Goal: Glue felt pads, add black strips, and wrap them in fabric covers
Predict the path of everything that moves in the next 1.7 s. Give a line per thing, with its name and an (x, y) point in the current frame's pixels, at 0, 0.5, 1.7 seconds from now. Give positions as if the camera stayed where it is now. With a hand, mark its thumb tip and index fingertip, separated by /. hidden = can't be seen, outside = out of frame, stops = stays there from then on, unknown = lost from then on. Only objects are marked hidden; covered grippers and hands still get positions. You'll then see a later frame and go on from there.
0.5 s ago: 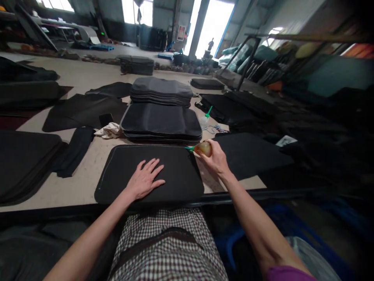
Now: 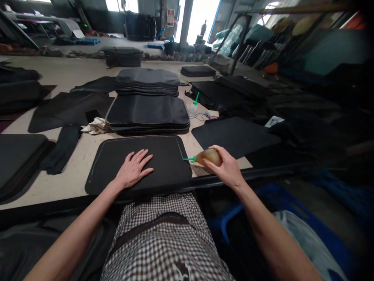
amber glue bottle with green nozzle: (207, 158) (205, 185) (113, 173)
left hand: (151, 170)/(153, 156) (150, 168)/(152, 155) (16, 171)/(52, 156)
right hand: (205, 160)/(209, 150) (204, 188)/(208, 175) (108, 178)/(114, 165)

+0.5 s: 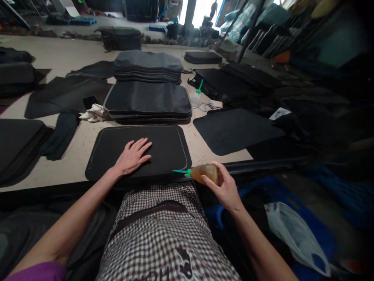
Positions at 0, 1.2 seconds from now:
amber glue bottle with green nozzle: (205, 173) (113, 159)
left hand: (150, 156)/(152, 144) (13, 153)/(49, 140)
right hand: (203, 176)/(208, 164) (108, 164)/(114, 151)

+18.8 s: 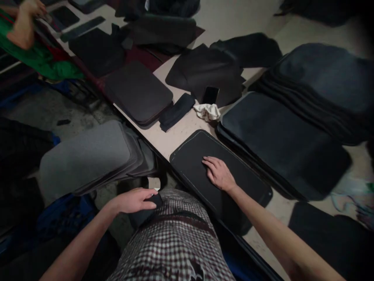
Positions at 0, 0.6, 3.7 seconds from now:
black fabric strip: (154, 202) (182, 102) (175, 118)
left hand: (154, 207)/(157, 195) (181, 102)/(185, 92) (176, 246)/(173, 242)

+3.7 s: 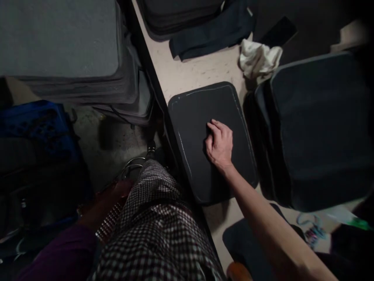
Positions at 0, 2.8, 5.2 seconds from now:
gray felt pad: (58, 37) (58, 37) (9, 44)
left hand: (137, 188)/(136, 184) (125, 139)/(123, 141) (64, 119)/(79, 119)
right hand: (211, 135)/(208, 123) (212, 133)/(214, 125) (166, 118)/(119, 102)

